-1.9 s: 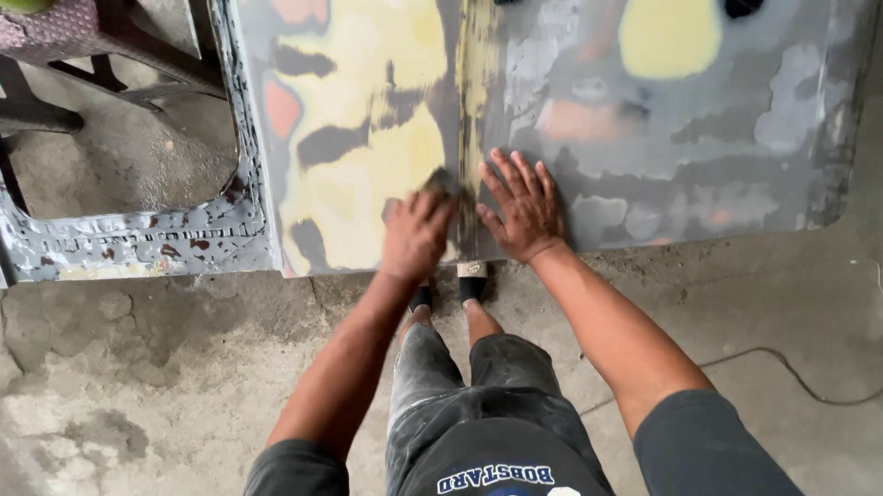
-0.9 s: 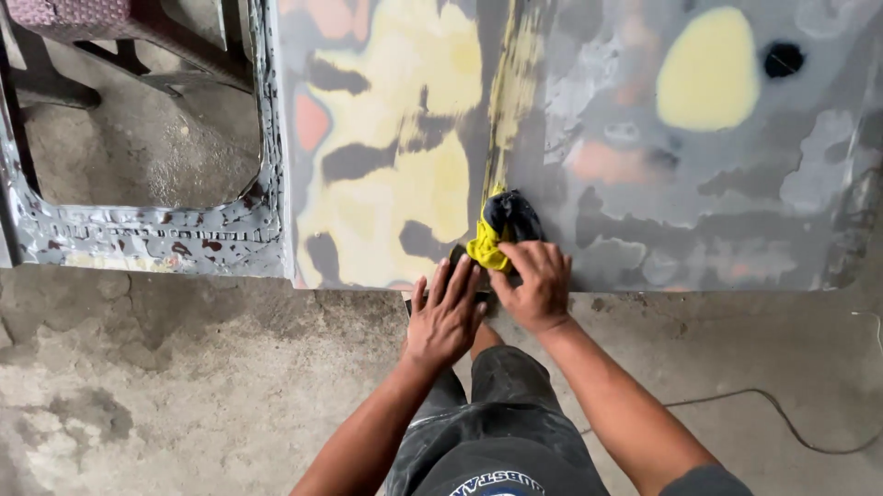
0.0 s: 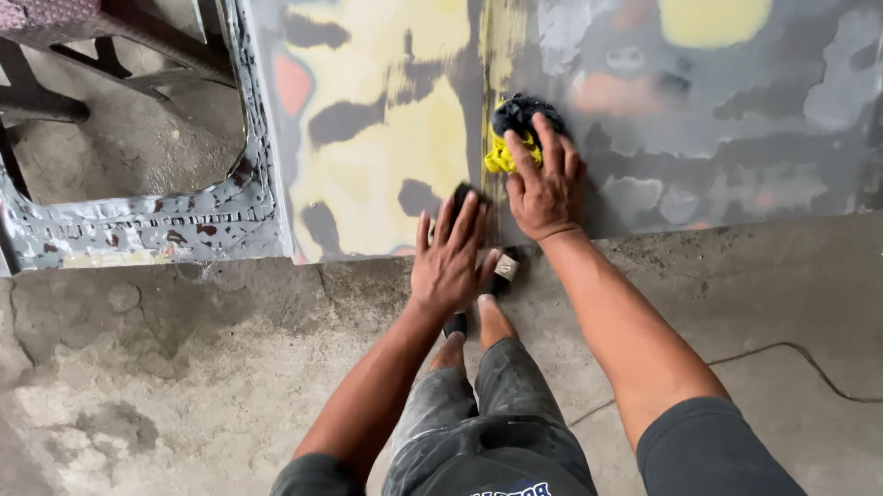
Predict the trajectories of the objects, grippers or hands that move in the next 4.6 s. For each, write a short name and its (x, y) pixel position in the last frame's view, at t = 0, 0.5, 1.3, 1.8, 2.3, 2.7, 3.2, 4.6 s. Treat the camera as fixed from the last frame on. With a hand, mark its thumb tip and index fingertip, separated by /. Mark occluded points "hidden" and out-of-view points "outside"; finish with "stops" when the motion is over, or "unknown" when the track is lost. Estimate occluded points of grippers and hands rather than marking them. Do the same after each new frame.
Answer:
black sanding block: (466, 204) (458, 170) (458, 162) (461, 167) (460, 213) (462, 210) (458, 216) (452, 188)
left hand: (496, 258)/(481, 210) (495, 230)/(477, 180) (501, 222)/(478, 173) (497, 221)/(476, 172) (498, 263)/(480, 213) (501, 264)/(482, 211) (497, 271)/(473, 220) (503, 238)/(476, 186)

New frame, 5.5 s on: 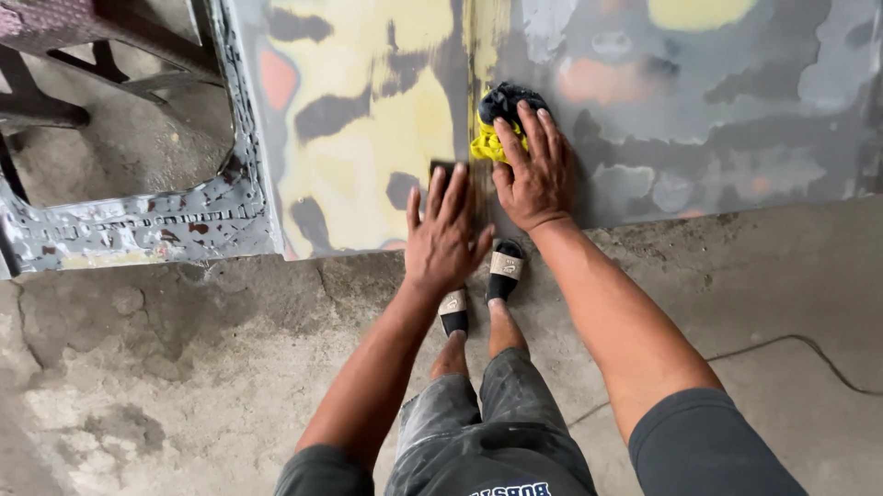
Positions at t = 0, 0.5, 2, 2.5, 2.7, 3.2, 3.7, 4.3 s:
black sanding block: (447, 176) (444, 207) (446, 198) (448, 214) (445, 164) (447, 197) (447, 223) (444, 158)
left hand: (489, 228)/(467, 177) (490, 255)/(465, 204) (492, 250)/(466, 194) (490, 265)/(467, 212) (489, 218)/(466, 167) (488, 246)/(473, 200) (487, 273)/(467, 222) (491, 220)/(465, 165)

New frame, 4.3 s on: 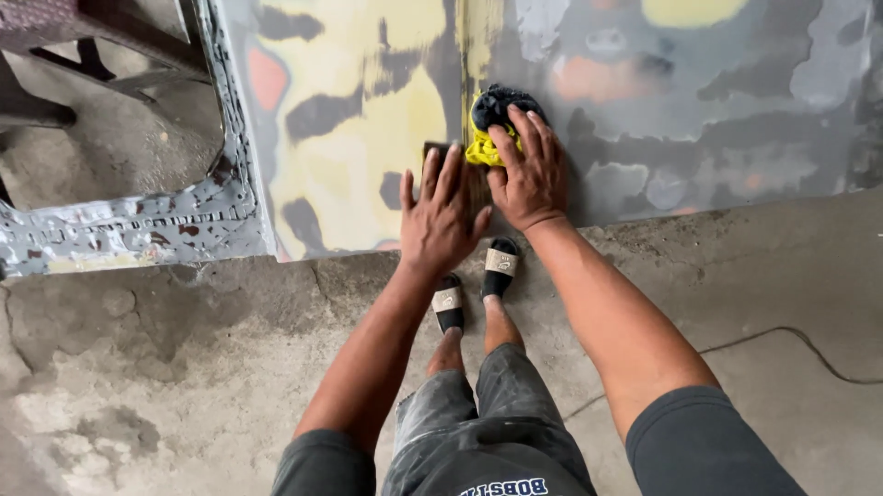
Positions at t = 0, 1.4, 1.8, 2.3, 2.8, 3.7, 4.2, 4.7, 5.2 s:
black sanding block: (441, 157) (439, 158) (437, 133) (441, 176) (411, 203) (345, 183) (366, 178) (371, 194) (374, 192)
yellow and black rag: (505, 127) (503, 138) (504, 137) (507, 136) (500, 123) (520, 47) (518, 60) stops
left hand: (489, 221)/(463, 165) (487, 216)/(463, 162) (480, 191)/(460, 131) (485, 244)/(463, 179) (458, 266)/(432, 203) (389, 226)/(359, 178) (409, 227)/(384, 172) (407, 245)/(389, 190) (409, 245)/(390, 190)
right hand: (500, 166)/(497, 130) (496, 172)/(494, 133) (496, 171)/(494, 133) (499, 171)/(495, 134) (492, 155)/(490, 114) (493, 88)/(496, 42) (431, 289)/(439, 237) (419, 197)/(437, 136) (425, 233)/(446, 177)

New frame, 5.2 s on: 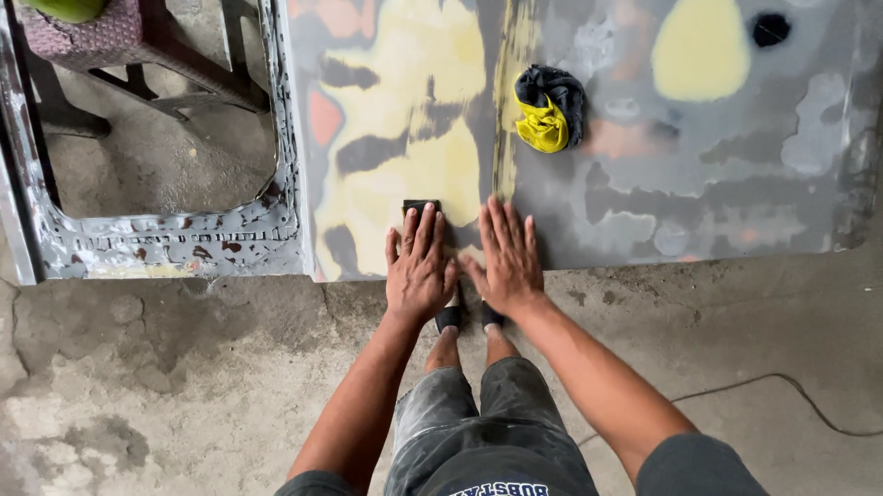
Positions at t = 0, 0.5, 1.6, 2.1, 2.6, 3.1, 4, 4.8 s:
black sanding block: (421, 215) (422, 214) (422, 215) (461, 161) (486, 108) (486, 97) (482, 120) (486, 107)
left hand: (449, 264)/(436, 214) (451, 263)/(438, 214) (453, 264)/(438, 213) (486, 216)/(481, 162) (511, 171)/(507, 121) (517, 153)/(511, 112) (515, 173)/(503, 117) (520, 163)/(508, 116)
right hand: (465, 254)/(487, 205) (470, 154)/(499, 102) (471, 142)/(498, 93) (524, 136)/(540, 88) (533, 137)/(539, 93) (537, 135)/(536, 102) (535, 140)/(542, 96) (536, 139)/(543, 94)

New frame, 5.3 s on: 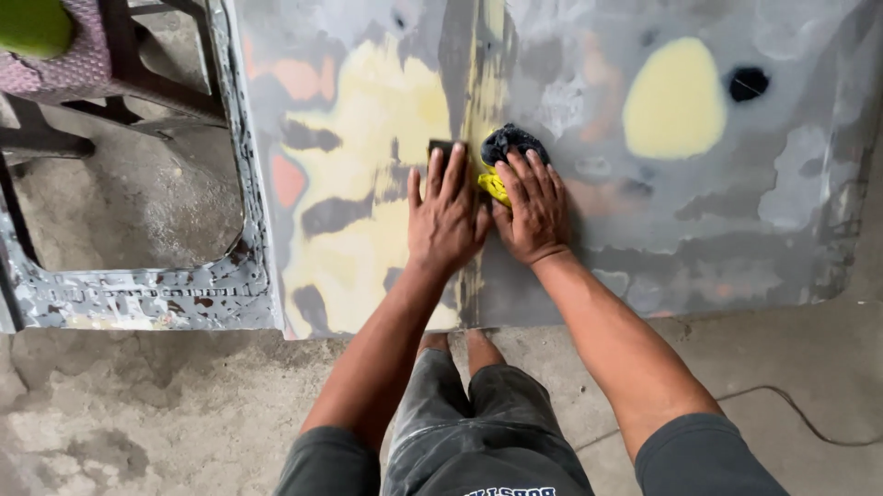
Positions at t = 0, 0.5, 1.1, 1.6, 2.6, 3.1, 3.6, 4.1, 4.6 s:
black sanding block: (447, 156) (444, 187) (445, 156) (447, 164) (447, 170) (446, 156) (445, 166) (443, 198) (445, 170)
left hand: (482, 207)/(464, 160) (479, 238)/(471, 190) (481, 207)/(468, 161) (481, 214)/(465, 167) (478, 220)/(471, 175) (477, 215)/(470, 165) (476, 218)/(466, 165) (472, 251)/(464, 198) (476, 226)/(468, 177)

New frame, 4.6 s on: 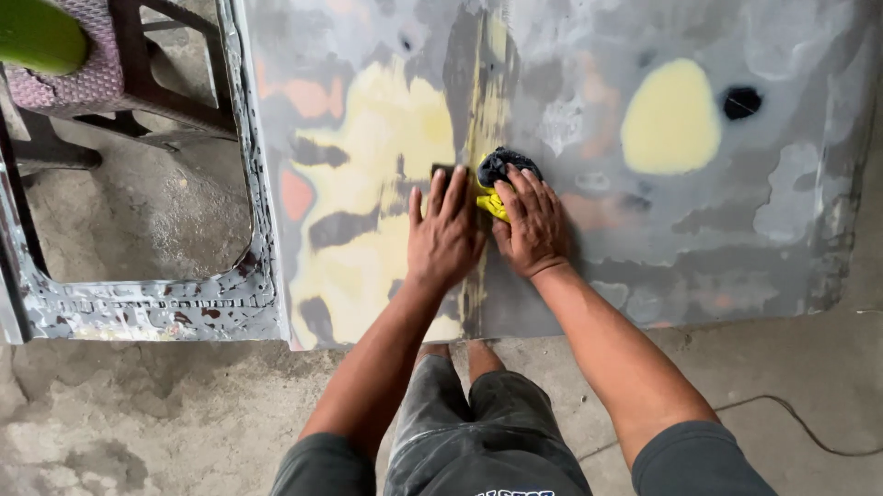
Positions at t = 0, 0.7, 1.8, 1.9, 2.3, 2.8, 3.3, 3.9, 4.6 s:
black sanding block: (450, 180) (447, 202) (448, 128) (442, 147) (447, 139) (449, 112) (446, 147) (448, 128) (420, 227)
yellow and black rag: (509, 185) (509, 186) (514, 112) (510, 114) (512, 115) (513, 117) (510, 120) (512, 120) (488, 71)
left hand: (480, 235)/(472, 187) (473, 257)/(468, 205) (473, 186)/(470, 136) (477, 201)/(465, 144) (475, 196)/(468, 140) (478, 173)/(473, 130) (478, 203)/(470, 149) (484, 187)/(472, 138) (456, 276)/(435, 226)
right hand: (500, 220)/(499, 181) (499, 220)/(500, 183) (501, 149)/(508, 102) (496, 152)/(505, 106) (502, 155)/(508, 108) (497, 155)/(506, 110) (500, 158)/(507, 113) (499, 159)/(505, 113) (460, 101)/(464, 52)

